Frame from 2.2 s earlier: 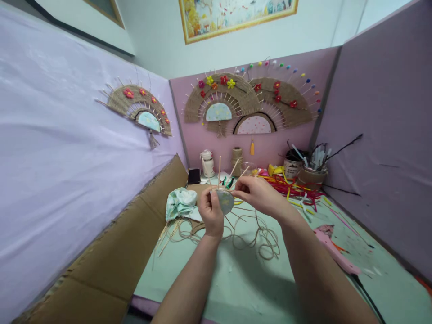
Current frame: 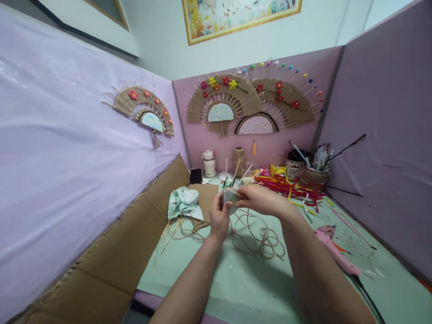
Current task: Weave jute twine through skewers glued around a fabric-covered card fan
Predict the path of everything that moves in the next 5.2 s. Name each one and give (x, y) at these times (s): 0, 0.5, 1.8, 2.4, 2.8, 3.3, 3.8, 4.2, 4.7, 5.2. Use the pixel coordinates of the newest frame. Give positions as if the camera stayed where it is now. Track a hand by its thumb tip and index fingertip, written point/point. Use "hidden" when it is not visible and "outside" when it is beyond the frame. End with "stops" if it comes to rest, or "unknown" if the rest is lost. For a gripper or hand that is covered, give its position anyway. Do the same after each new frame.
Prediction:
left hand: (230, 201)/(227, 191) (229, 198)/(226, 191) (227, 203)/(220, 193) (227, 204)/(220, 194) (227, 204)/(220, 194) (227, 204)/(220, 194) (227, 203)/(216, 193) (226, 202)/(218, 191) (226, 203)/(220, 194) (229, 202)/(222, 198)
right hand: (238, 204)/(244, 204) (240, 207)/(245, 203) (232, 201)/(233, 197) (231, 201)/(233, 198) (231, 201)/(233, 198) (231, 201)/(233, 198) (232, 202)/(234, 199) (232, 202)/(236, 204) (234, 202)/(237, 201) (254, 200)/(257, 199)

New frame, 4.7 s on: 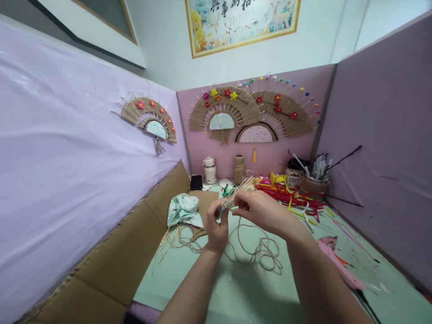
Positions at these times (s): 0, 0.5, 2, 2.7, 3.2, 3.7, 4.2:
fabric-covered card fan with skewers: (226, 203) (233, 203) (256, 205) (256, 211) (259, 214) (260, 213) (261, 211)
loose length of jute twine: (257, 250) (256, 253) (249, 268) stops
left hand: (227, 211)/(221, 202) (230, 211)/(223, 206) (240, 220)/(236, 210) (244, 223)/(241, 217) (244, 224)/(241, 219) (245, 223)/(242, 218) (245, 221)/(243, 215)
right hand: (235, 211)/(238, 209) (255, 209)/(258, 208) (257, 210)/(257, 210) (257, 214)/(256, 211) (258, 214)/(260, 210) stops

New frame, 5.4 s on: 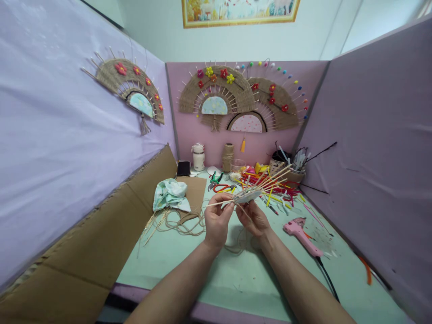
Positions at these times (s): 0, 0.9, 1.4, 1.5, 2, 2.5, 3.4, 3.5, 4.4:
left hand: (233, 202)/(230, 199) (232, 202)/(230, 199) (232, 202)/(226, 197) (231, 202)/(224, 197) (233, 203)/(229, 199) (231, 202)/(231, 199) (232, 203)/(229, 199) (232, 203)/(229, 199) (241, 209)/(229, 192)

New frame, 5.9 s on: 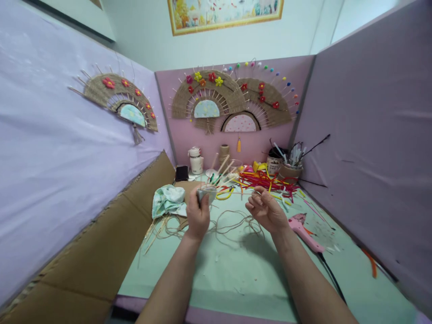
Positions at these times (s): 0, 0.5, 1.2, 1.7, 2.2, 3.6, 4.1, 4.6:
fabric-covered card fan with skewers: (208, 193) (145, 194) (184, 192) (213, 196) (202, 212) (201, 215) (201, 215) (203, 219)
loose length of jute twine: (238, 225) (223, 212) (226, 219) (224, 217) (257, 218) stops
left hand: (206, 195)/(202, 185) (130, 187)/(133, 184) (182, 188)/(179, 181) (214, 200)/(212, 190) (205, 203)/(206, 189) (201, 205)/(196, 188) (202, 205)/(198, 190) (204, 209)/(201, 194)
right hand: (261, 192)/(256, 188) (259, 174)/(258, 175) (247, 197)/(243, 188) (228, 203)/(230, 206) (258, 193)/(258, 194) (257, 190)/(257, 194) (259, 190)/(257, 194) (261, 189)/(260, 192)

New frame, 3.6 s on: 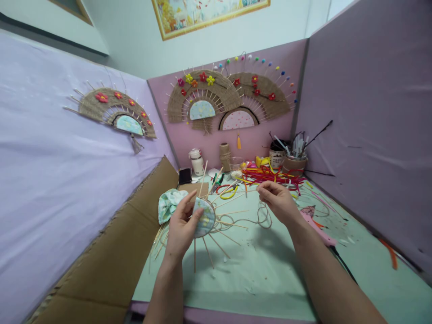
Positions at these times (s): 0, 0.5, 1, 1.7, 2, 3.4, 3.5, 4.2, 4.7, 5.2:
fabric-covered card fan with skewers: (203, 218) (203, 218) (206, 222) (214, 197) (214, 202) (244, 224) (245, 225) (225, 213) (222, 211) (218, 210)
loose length of jute twine: (260, 215) (260, 215) (261, 216) (254, 222) (252, 222) (210, 215) (211, 215) (191, 228) (250, 226) (261, 208)
left hand: (202, 208)/(196, 191) (203, 208)/(199, 193) (206, 212)/(202, 197) (205, 190)/(199, 182) (207, 194)/(203, 189) (238, 213)/(234, 205) (238, 214)/(234, 204) (216, 204)/(211, 196) (213, 200)/(206, 191) (211, 198)/(211, 192)
right hand: (259, 188)/(259, 191) (260, 188)/(259, 191) (262, 187)/(262, 190) (241, 205)/(247, 210) (242, 208)/(247, 213) (256, 204)/(240, 205) (254, 203)/(240, 206) (241, 205)/(237, 203) (237, 209)/(232, 205) (231, 217)/(224, 206)

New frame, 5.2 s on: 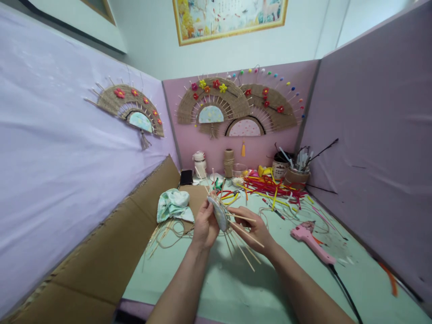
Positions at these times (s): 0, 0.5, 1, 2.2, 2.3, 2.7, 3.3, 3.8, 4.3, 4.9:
fabric-covered card fan with skewers: (219, 214) (218, 215) (213, 217) (211, 223) (211, 224) (211, 223) stops
left hand: (214, 201)/(214, 195) (212, 205)/(212, 194) (205, 208)/(214, 211) (207, 211)/(209, 218) (206, 211)/(209, 217) (206, 209)/(207, 214) (203, 204)/(208, 208) (203, 203)/(208, 206) (200, 208)/(209, 207) (201, 207)/(205, 202)
right hand: (232, 222)/(226, 210) (229, 230)/(220, 217) (227, 232)/(219, 223) (223, 237)/(217, 227) (222, 237)/(218, 228) (223, 235)/(217, 226) (225, 231)/(218, 223) (225, 231)/(218, 224) (224, 233)/(218, 226) (224, 234)/(218, 227)

